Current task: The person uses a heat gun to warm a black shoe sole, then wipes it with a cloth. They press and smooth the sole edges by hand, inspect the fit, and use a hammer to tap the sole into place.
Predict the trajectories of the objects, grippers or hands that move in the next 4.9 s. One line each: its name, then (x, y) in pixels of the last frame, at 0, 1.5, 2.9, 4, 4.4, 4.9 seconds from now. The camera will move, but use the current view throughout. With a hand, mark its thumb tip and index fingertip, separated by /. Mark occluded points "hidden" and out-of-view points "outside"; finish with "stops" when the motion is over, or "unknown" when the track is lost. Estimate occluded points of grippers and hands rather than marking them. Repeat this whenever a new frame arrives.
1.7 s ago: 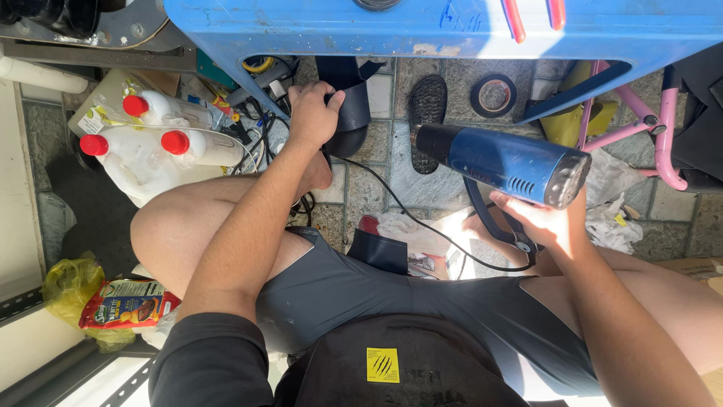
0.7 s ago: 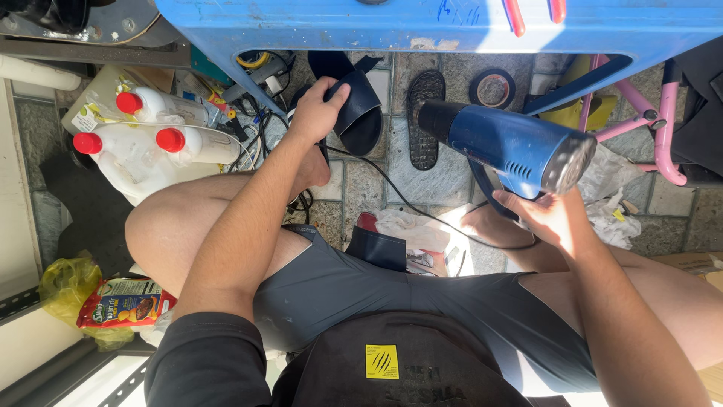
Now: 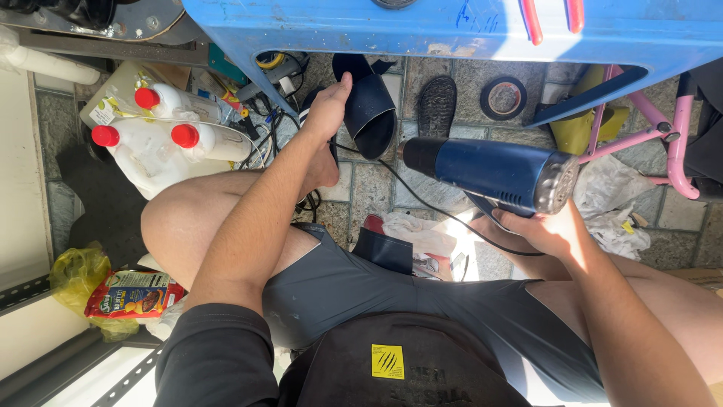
blue heat gun: (495, 173) (497, 163) (502, 158) (489, 174) (494, 172) (494, 168)
left hand: (348, 76)/(350, 84) (332, 67)/(350, 84) (369, 120)/(354, 90) (370, 105)/(350, 98) (366, 93)/(354, 111) (358, 89)/(356, 108)

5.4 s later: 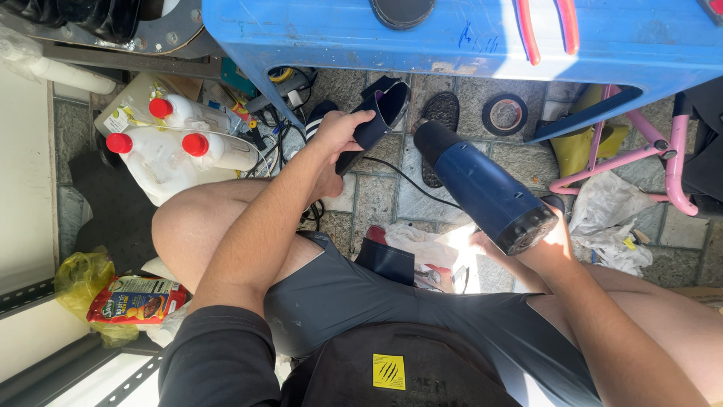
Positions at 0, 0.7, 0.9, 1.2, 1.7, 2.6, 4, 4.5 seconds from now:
blue heat gun: (483, 188) (485, 182) (480, 185) (455, 211) (450, 217) (438, 221) (506, 180) (500, 181)
left hand: (370, 112)/(368, 125) (368, 107)/(371, 123) (366, 103)/(368, 118) (378, 108)/(369, 125) (360, 101)/(368, 127) (352, 94)/(366, 128) (366, 148)/(359, 104) (353, 160)/(369, 117)
right hand: (478, 240)/(497, 222) (479, 241)/(492, 208) (474, 244)/(498, 202) (485, 238)/(480, 206) (485, 235)/(479, 208) (480, 236)/(469, 207) (496, 223)/(501, 225) (496, 227)/(504, 213)

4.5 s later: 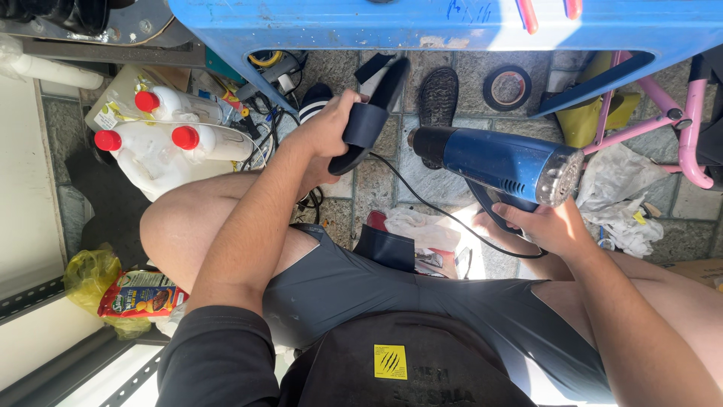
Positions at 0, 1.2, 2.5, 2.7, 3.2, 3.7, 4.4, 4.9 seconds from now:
blue heat gun: (499, 162) (478, 88) (463, 118) (460, 109) (441, 92) hidden hidden hidden
black slide sandal: (368, 119) (357, 105) (352, 111) (351, 115) (336, 112) (317, 123) (363, 120) (322, 119)
white cloth: (423, 230) (423, 230) (423, 230) (423, 230) (423, 230) (423, 230) (423, 230) (426, 211)
left hand: (347, 146)/(361, 100) (334, 137)/(350, 92) (335, 145)/(346, 96) (341, 149)/(348, 104) (331, 144)/(330, 97) (322, 152)/(297, 109) (362, 130)/(347, 95) (372, 94)/(359, 92)
right hand: (497, 210)/(505, 195) (466, 108)/(475, 105) (470, 155)/(482, 157) (467, 145)/(482, 136) (446, 106)/(451, 96) (381, 79)/(390, 59) (412, 188)/(416, 184) (439, 197)/(441, 195)

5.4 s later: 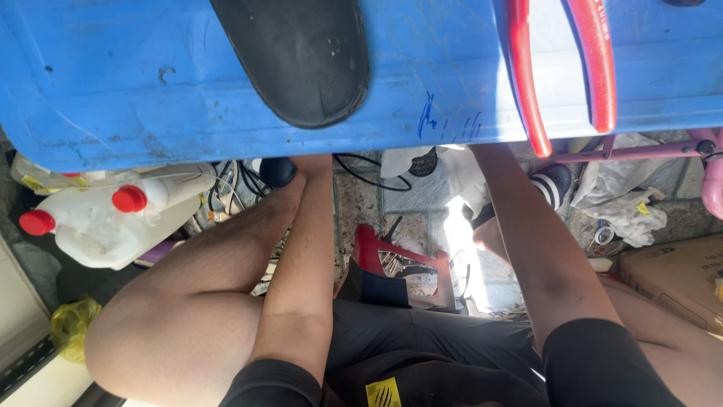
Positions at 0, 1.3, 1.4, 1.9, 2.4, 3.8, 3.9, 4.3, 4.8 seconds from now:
black slide sandal: (275, 170) (275, 154) stops
black treaded shoe sole: (423, 162) (423, 162) (423, 162) (423, 162) hidden hidden (368, 128) (310, 201) (242, 263)
white cloth: (443, 170) (456, 171) (455, 169) (469, 224) (423, 187) (397, 170) (389, 182) (357, 244) (322, 294)
left hand: (310, 119)/(302, 112) (322, 114)/(314, 113) (352, 114)/(333, 106) (419, 239)/(429, 240) (389, 92)/(377, 77) (381, 104)/(378, 97) (375, 150)/(368, 136) (290, 200)/(296, 200) (281, 281)/(288, 246)
right hand: (442, 92)/(454, 63) (496, 143)/(475, 149) (494, 142)/(474, 148) (513, 159)/(498, 168) (483, 117)/(475, 114) (413, 114)/(417, 93) (404, 135)/(406, 119) (368, 190)/(354, 195) (301, 230)/(300, 240)

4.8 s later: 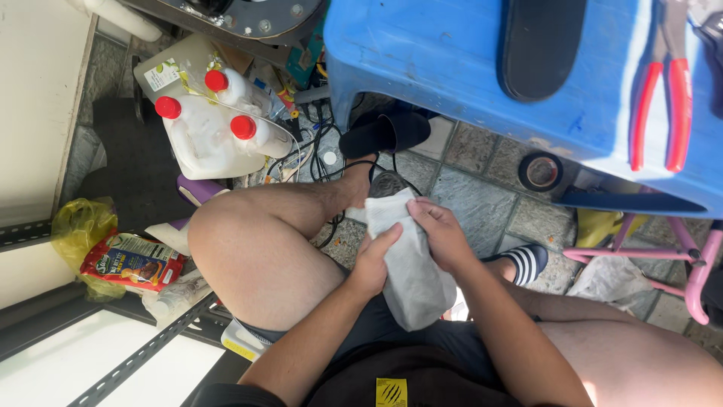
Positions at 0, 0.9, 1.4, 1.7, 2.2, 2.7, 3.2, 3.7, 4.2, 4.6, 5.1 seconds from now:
black slide sandal: (384, 135) (412, 149) (489, 229) (550, 344) (480, 370) (480, 387) (476, 386) (473, 391) (470, 405) outside outside
black treaded shoe sole: (391, 194) (428, 274) (399, 262) (413, 319) (438, 389) (440, 400) (439, 406) (437, 406) (437, 388) (425, 403) (401, 401)
white cloth: (409, 262) (409, 289) (404, 311) (442, 348) (465, 357) (476, 344) (475, 345) (475, 344) (474, 344) (479, 351) (482, 356)
left hand: (399, 229)/(407, 207) (451, 334)/(421, 284) (422, 351)/(397, 228) outside/(434, 293) outside/(471, 368) outside/(478, 393) outside/(479, 398) outside/(479, 399) outside/(479, 397) outside outside
right hand: (419, 202)/(407, 210) (395, 126)/(398, 136) (503, 260)/(482, 226) outside/(517, 340) outside/(488, 375) outside/(480, 389) outside/(473, 384) outside/(471, 394) outside/(462, 387) outside/(457, 406) outside/(443, 393)

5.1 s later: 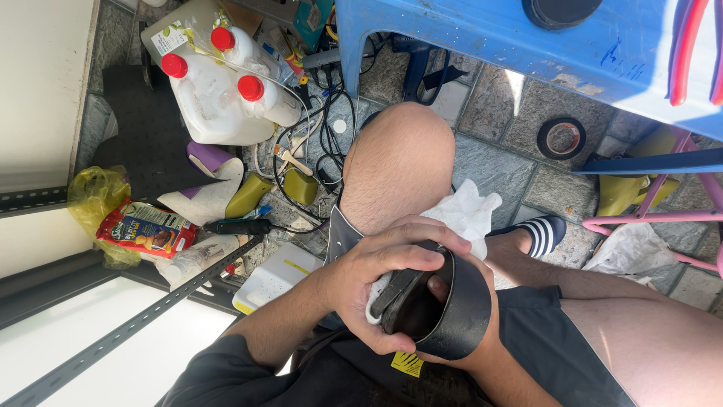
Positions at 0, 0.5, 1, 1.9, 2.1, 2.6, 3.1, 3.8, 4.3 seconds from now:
black slide sandal: (447, 303) (485, 277) (542, 308) (560, 312) (559, 310) (560, 305) (599, 286) (607, 307) (615, 313)
black treaded shoe sole: (398, 293) (468, 230) (558, 264) (577, 278) (576, 276) (583, 266) (632, 253) (631, 278) (638, 281)
white cloth: (463, 215) (448, 254) (525, 277) (540, 239) (544, 235) (533, 224) (578, 204) (629, 234) (629, 234)
left hand: (412, 350)/(440, 259) (480, 286)/(512, 200) (543, 311)/(600, 222) (560, 305)/(566, 252) (564, 305)/(584, 255) (562, 293)/(587, 248) (614, 274)/(641, 240) (590, 292)/(591, 282) (605, 305)/(625, 268)
right hand: (402, 339)/(437, 277) (433, 323)/(475, 257) (573, 320)/(604, 264) (597, 281)/(594, 256) (591, 279)/(590, 255) (590, 262)/(599, 245) (634, 249)/(642, 239) (646, 291)/(668, 277) (631, 304)/(669, 290)

